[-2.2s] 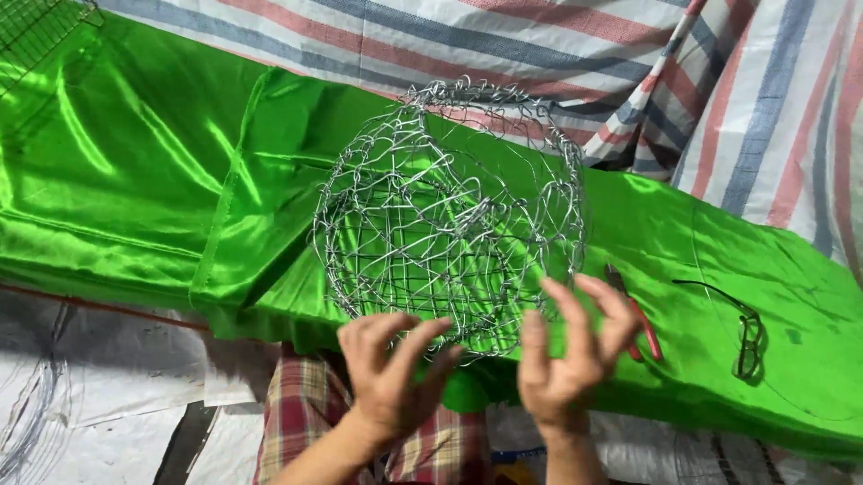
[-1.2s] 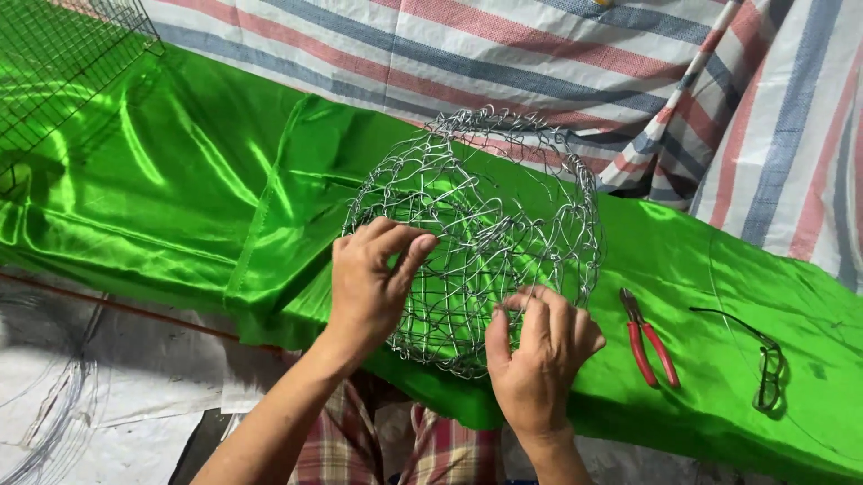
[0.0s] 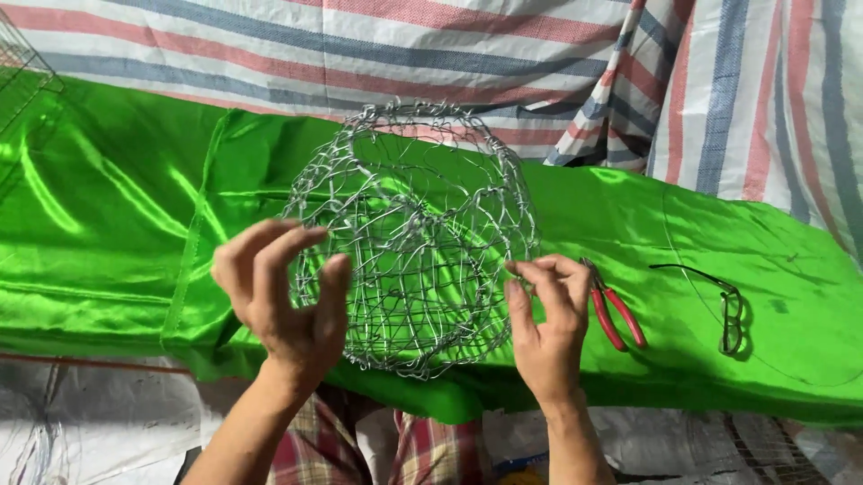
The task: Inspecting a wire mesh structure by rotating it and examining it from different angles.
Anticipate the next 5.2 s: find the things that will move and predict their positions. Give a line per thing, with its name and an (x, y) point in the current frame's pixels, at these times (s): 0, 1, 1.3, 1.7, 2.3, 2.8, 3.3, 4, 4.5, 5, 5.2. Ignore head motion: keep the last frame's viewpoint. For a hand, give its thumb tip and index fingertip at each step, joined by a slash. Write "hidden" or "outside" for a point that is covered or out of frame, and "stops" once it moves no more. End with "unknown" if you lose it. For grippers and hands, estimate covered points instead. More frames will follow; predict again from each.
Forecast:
round silver wire mesh basket: (411, 240) (402, 235) (409, 228) (412, 198) (400, 208) (402, 213) (429, 204) (412, 228) (426, 232) (420, 245) (420, 247)
left hand: (347, 247)/(335, 232) (470, 193)/(453, 197) (498, 167)/(448, 195) (475, 143)/(415, 130) (468, 284)/(444, 284) (361, 296)/(333, 264) (297, 244)/(304, 226) (298, 294)/(299, 250) (268, 286)/(249, 285) (218, 280)/(200, 273) (236, 155)/(257, 148)
right hand: (506, 283)/(512, 264) (525, 250)/(528, 225) (545, 214)/(523, 192) (514, 269)/(537, 222) (472, 317)/(497, 256) (491, 300)/(514, 256) (528, 280)/(549, 237) (504, 301)/(525, 266) (484, 294)/(537, 252) (494, 304)/(532, 275) (497, 317)/(551, 257)

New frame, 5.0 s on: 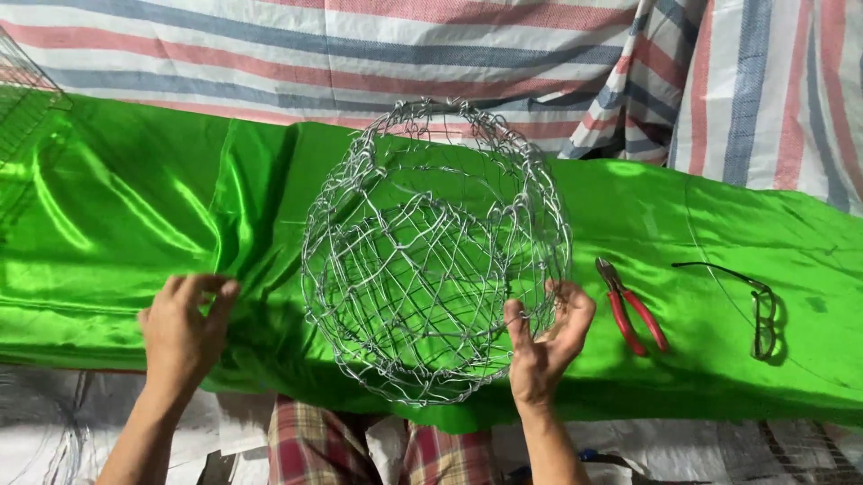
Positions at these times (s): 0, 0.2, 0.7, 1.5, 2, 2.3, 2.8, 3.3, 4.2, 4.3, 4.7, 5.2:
round silver wire mesh basket: (436, 252) (436, 254) (442, 263) (449, 259) (444, 245) (448, 255) (449, 249) (409, 223) (426, 239) (426, 241) (421, 236) (417, 223)
left hand: (234, 290)/(217, 282) (245, 167)/(266, 158) (500, 133)/(474, 75) (477, 116)/(438, 111) (460, 155)/(430, 91) (427, 60)/(407, 58) (293, 201)/(320, 208) (325, 111)/(324, 128) (428, 361)/(419, 343) (428, 356)/(406, 341) (435, 354)/(425, 336) (412, 333)/(408, 349)
right hand: (515, 312)/(554, 280) (518, 327)/(575, 263) (584, 265)/(580, 214) (507, 144)/(526, 84) (517, 154)/(492, 95) (508, 143)/(498, 91) (603, 178)/(572, 180) (560, 251)/(544, 237) (543, 307)/(551, 308) (538, 312)/(551, 311) (422, 320)/(432, 295) (421, 303)/(427, 298)

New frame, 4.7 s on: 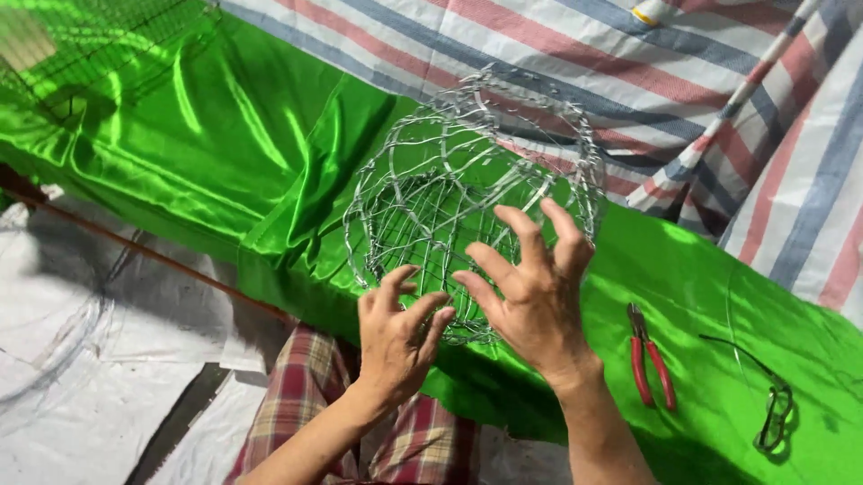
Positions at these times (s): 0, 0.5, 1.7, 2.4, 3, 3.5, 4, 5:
round silver wire mesh basket: (475, 209) (469, 197) (483, 241) (486, 224) (502, 239) (484, 212) (496, 220) (468, 234)
left hand: (453, 312)/(447, 296) (438, 287)/(429, 303) (383, 269)/(377, 234) (430, 228)/(429, 250) (388, 193)/(381, 186) (415, 81)/(440, 112) (433, 97)/(456, 93) (376, 96)/(406, 131)
right hand: (455, 273)/(472, 254) (458, 261)/(465, 257) (563, 216)/(589, 232) (497, 184)/(528, 182) (636, 253)/(601, 245) (531, 346)/(578, 304) (643, 255)/(620, 228) (538, 329)/(575, 297)

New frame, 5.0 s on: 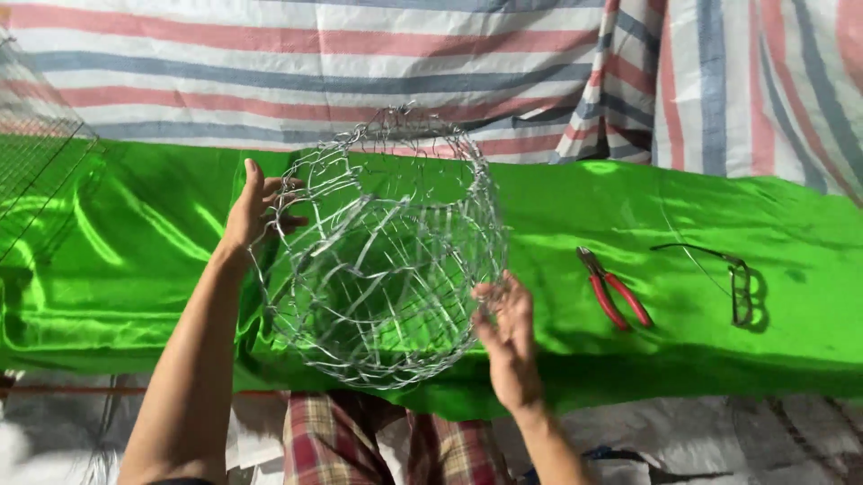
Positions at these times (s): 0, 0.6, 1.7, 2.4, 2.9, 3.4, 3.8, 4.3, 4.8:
round silver wire mesh basket: (383, 249) (383, 244) (376, 224) (382, 233) (378, 225) (405, 222) (394, 222) (380, 220) (389, 224)
left hand: (246, 162)/(300, 178) (405, 161)/(400, 155) (464, 162)/(438, 158) (485, 162)/(456, 182) (462, 170)/(455, 160) (446, 203)/(455, 181) (391, 127)/(371, 81) (376, 129)/(339, 83) (367, 118)/(348, 95)
right hand: (472, 311)/(501, 267) (501, 244)/(493, 226) (459, 268)/(459, 269) (480, 231)/(476, 202) (495, 200)/(502, 162) (522, 191)/(521, 163) (448, 116)/(437, 82) (418, 117)/(415, 81) (480, 126)/(471, 105)

